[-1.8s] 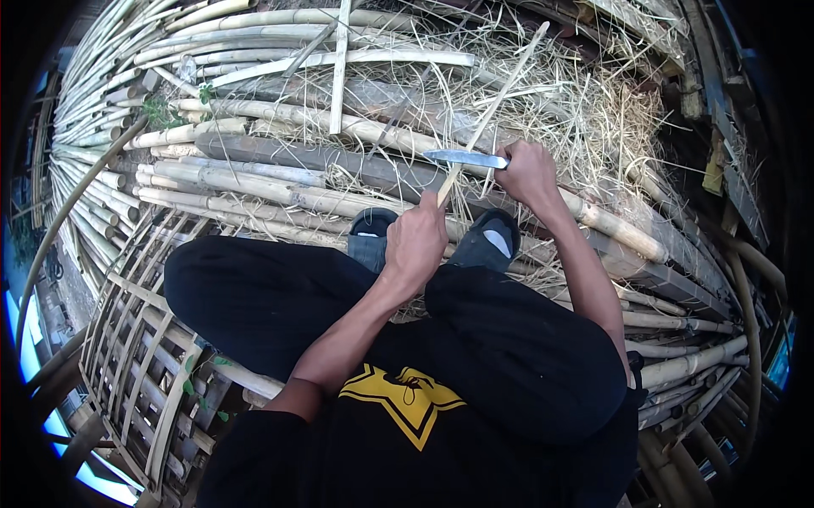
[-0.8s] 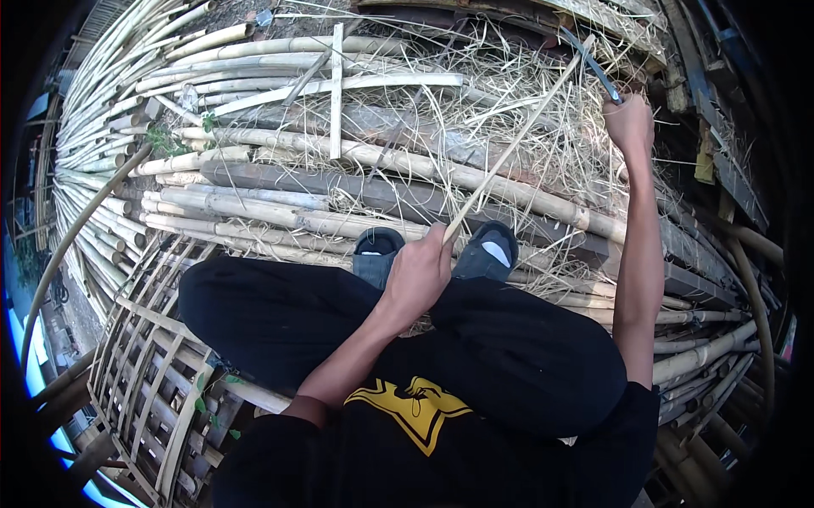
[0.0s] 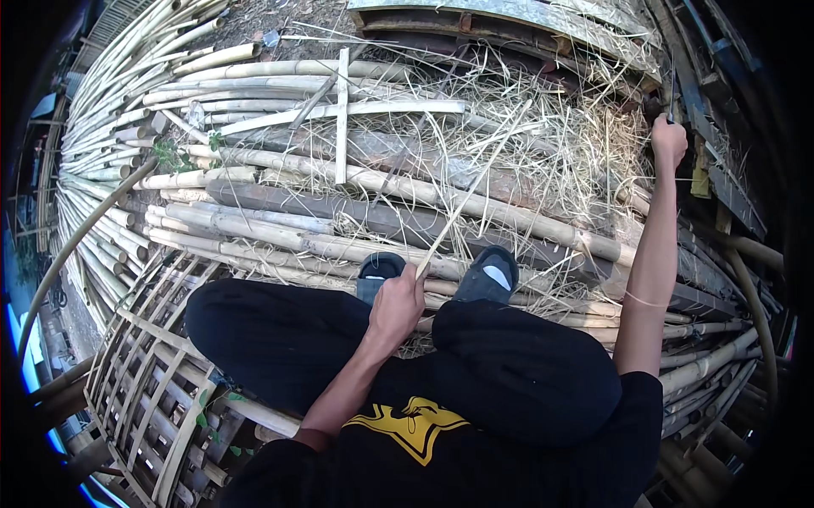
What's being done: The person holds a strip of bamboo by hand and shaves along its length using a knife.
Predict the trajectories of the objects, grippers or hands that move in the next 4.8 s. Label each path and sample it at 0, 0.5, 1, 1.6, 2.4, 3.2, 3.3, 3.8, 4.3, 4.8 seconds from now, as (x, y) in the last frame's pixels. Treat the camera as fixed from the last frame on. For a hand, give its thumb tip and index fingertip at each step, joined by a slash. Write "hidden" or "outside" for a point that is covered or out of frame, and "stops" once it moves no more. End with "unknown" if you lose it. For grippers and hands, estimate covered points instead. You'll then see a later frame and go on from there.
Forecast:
flat bamboo strip: (454, 218) (436, 217) (445, 212) (455, 206) (418, 203) (463, 219) (455, 213) (442, 219) (443, 215) (443, 206)
knife with black handle: (672, 107) (518, 179) (453, 214) (472, 202) (695, 107) (523, 156) (513, 155) (461, 228) (454, 225) (475, 165)
left hand: (422, 274)/(413, 280) (433, 257)/(436, 264) (435, 254)/(438, 263) (434, 253)/(426, 264) (402, 266)/(401, 278) (454, 240)/(444, 244) (456, 235)/(453, 245) (457, 243)/(437, 248) (444, 230)/(439, 235) (450, 215)/(441, 232)
right hand: (649, 112)/(653, 126) (518, 198)/(533, 212) (465, 230)/(477, 236) (484, 210)/(498, 209) (677, 111)/(671, 123) (498, 158)/(485, 177) (494, 160)/(484, 175) (466, 239)/(476, 247) (464, 227)/(468, 226) (496, 154)/(502, 160)

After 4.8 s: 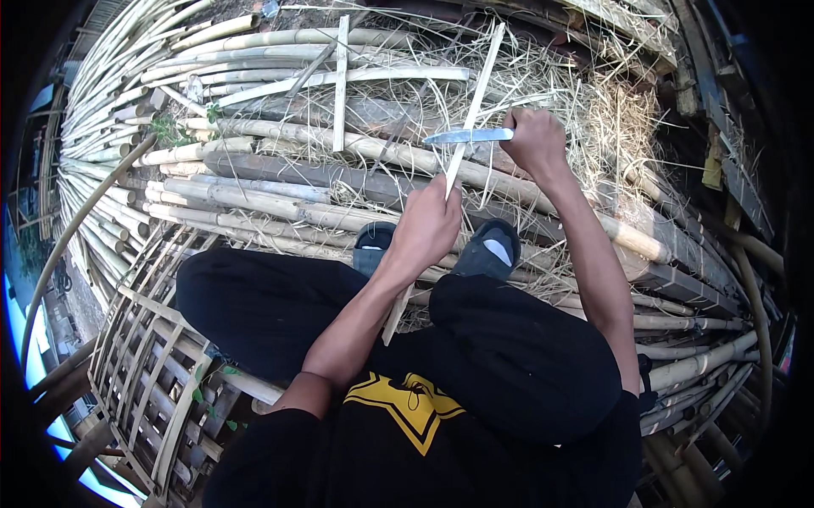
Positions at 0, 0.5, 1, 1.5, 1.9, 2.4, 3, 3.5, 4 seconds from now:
flat bamboo strip: (452, 174) (460, 193) (441, 170) (466, 171) (448, 177) (462, 192) (436, 176) (440, 173) (453, 183)
knife with black handle: (488, 135) (558, 61) (506, 69) (536, 41) (482, 122) (533, 85) (470, 119) (478, 126) (503, 88)
left hand: (458, 184)/(448, 201) (465, 205)/(451, 223) (446, 181)/(442, 198) (467, 188)/(458, 206) (454, 189)/(445, 206) (463, 203)/(452, 218) (445, 182)/(437, 201) (442, 191)/(439, 206) (448, 201)/(443, 214)
right hand: (511, 125)/(517, 131) (579, 65)/(585, 68) (523, 87)/(536, 89) (556, 54)/(566, 58) (509, 128)/(514, 127) (518, 118)/(545, 121) (491, 131)/(500, 125) (490, 130)/(507, 145) (509, 95)/(516, 131)

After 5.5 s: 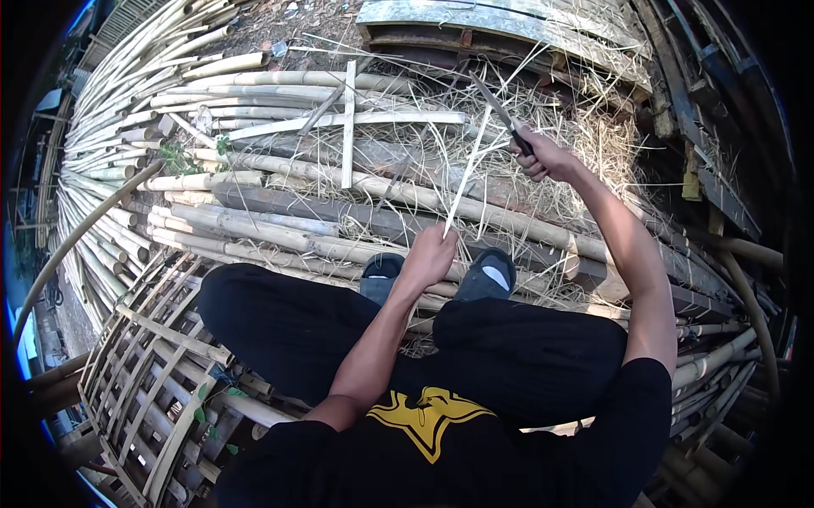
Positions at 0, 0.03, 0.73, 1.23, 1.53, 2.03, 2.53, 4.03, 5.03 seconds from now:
flat bamboo strip: (452, 216) (450, 215) (446, 211) (450, 208) (470, 183) (441, 188) (446, 187) (468, 199) (482, 222)
knife with black handle: (507, 123) (502, 122) (658, 84) (479, 104) (507, 94) (516, 98) (466, 185) (530, 117) (549, 108)
left hand: (453, 231)/(448, 243) (453, 229)/(448, 242) (449, 233)/(442, 253) (466, 215)/(464, 222) (479, 218)/(475, 231) (449, 206)/(443, 226) (445, 210)/(437, 220) (467, 219)/(465, 233) (480, 249)/(469, 270)
right hand: (518, 121)/(526, 147) (514, 122)/(523, 151) (650, 89)/(642, 104) (462, 134)/(479, 153) (480, 115)/(496, 132) (508, 120)/(516, 136) (483, 195)/(492, 201) (539, 116)/(543, 118) (563, 115)/(571, 115)

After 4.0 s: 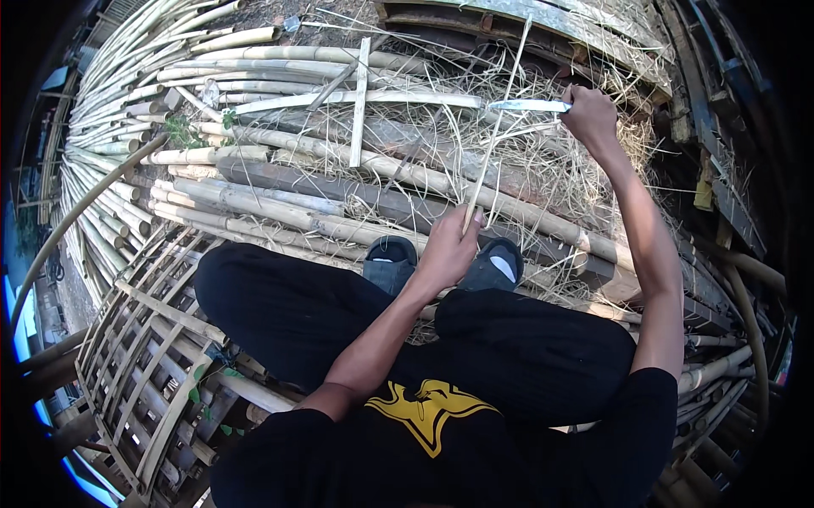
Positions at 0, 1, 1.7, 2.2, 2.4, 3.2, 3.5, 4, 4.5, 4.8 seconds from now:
flat bamboo strip: (478, 187) (492, 210) (423, 217) (456, 205) (462, 198) (457, 201) (455, 205) (461, 230) (452, 223) (473, 230)
knife with black handle: (547, 107) (566, 100) (613, 109) (523, 107) (514, 112) (468, 190) (468, 182) (514, 115) (483, 149) (535, 111)
left hand: (477, 207)/(474, 221) (488, 238)/(475, 259) (398, 318)/(399, 341) (446, 260)/(452, 269) (457, 231)/(463, 244) (458, 224)/(449, 235) (461, 221)/(458, 232) (463, 252)/(464, 265) (461, 237)/(459, 254) (469, 252)/(466, 271)
right hand: (556, 107)/(559, 110) (580, 108)/(587, 109) (603, 107)/(608, 128) (487, 117)/(505, 137) (497, 127)/(508, 155) (489, 191)/(493, 189) (491, 181)/(497, 183) (535, 132)/(544, 136) (513, 152)/(520, 152) (554, 113)/(558, 116)

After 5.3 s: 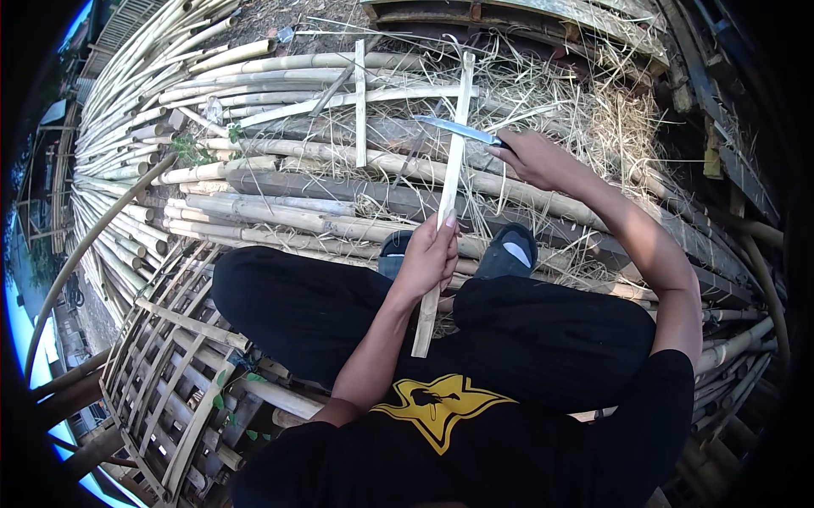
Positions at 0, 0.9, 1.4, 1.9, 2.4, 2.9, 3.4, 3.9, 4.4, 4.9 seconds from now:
flat bamboo strip: (449, 201) (539, 218) (445, 188) (443, 204) (446, 219) (460, 232) (443, 210) (450, 213) (462, 207) (445, 222)
knife with black handle: (480, 136) (629, 72) (504, 90) (473, 150) (519, 111) (533, 109) (469, 162) (501, 103) (523, 77) (606, 53)
left hand: (453, 217)/(456, 235) (476, 275)/(468, 289) (442, 224)/(453, 242) (446, 223)/(448, 243) (450, 237)/(450, 256) (461, 243)/(458, 260) (449, 231)/(448, 249) (454, 234)/(452, 253) (465, 232)/(463, 252) (439, 248)/(439, 266)
right hand: (495, 151)/(506, 148) (628, 78)/(636, 89) (529, 102)/(537, 115) (493, 148)/(509, 143) (528, 108)/(547, 129) (535, 122)/(549, 117) (487, 169)/(502, 166) (509, 110)/(526, 148) (532, 88)/(550, 95) (607, 70)/(617, 76)

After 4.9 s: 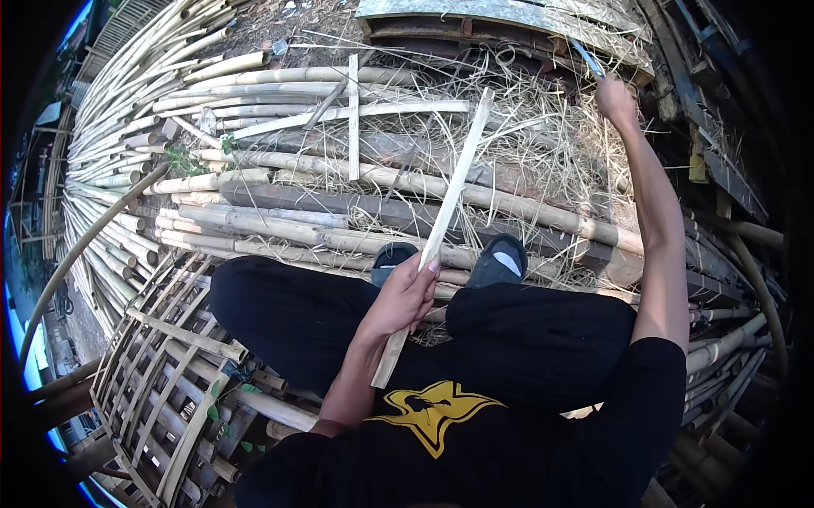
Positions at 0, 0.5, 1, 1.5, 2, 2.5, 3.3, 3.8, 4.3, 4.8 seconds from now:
flat bamboo strip: (439, 232) (434, 214) (445, 189) (442, 192) (411, 201) (472, 145) (451, 174) (454, 181) (476, 206) (467, 195)
knife with black handle: (594, 67) (526, 86) (494, 96) (473, 156) (476, 169) (485, 128) (459, 196) (464, 199) (517, 132) (497, 142)
left hand: (433, 257)/(434, 275) (439, 234)/(444, 251) (465, 206)/(455, 222) (440, 201)/(427, 205) (405, 204)/(407, 165) (485, 210)/(489, 204) (453, 202)/(459, 208) (453, 209)/(455, 217) (470, 224)/(471, 232) (463, 215)/(466, 224)
right hand: (595, 84)/(605, 89) (526, 100)/(526, 124) (483, 115)/(491, 132) (501, 159)/(489, 139) (493, 194)/(506, 172) (465, 152)/(474, 163) (476, 198)/(489, 193) (477, 203)/(481, 185) (522, 137)/(537, 142) (501, 143)/(509, 168)

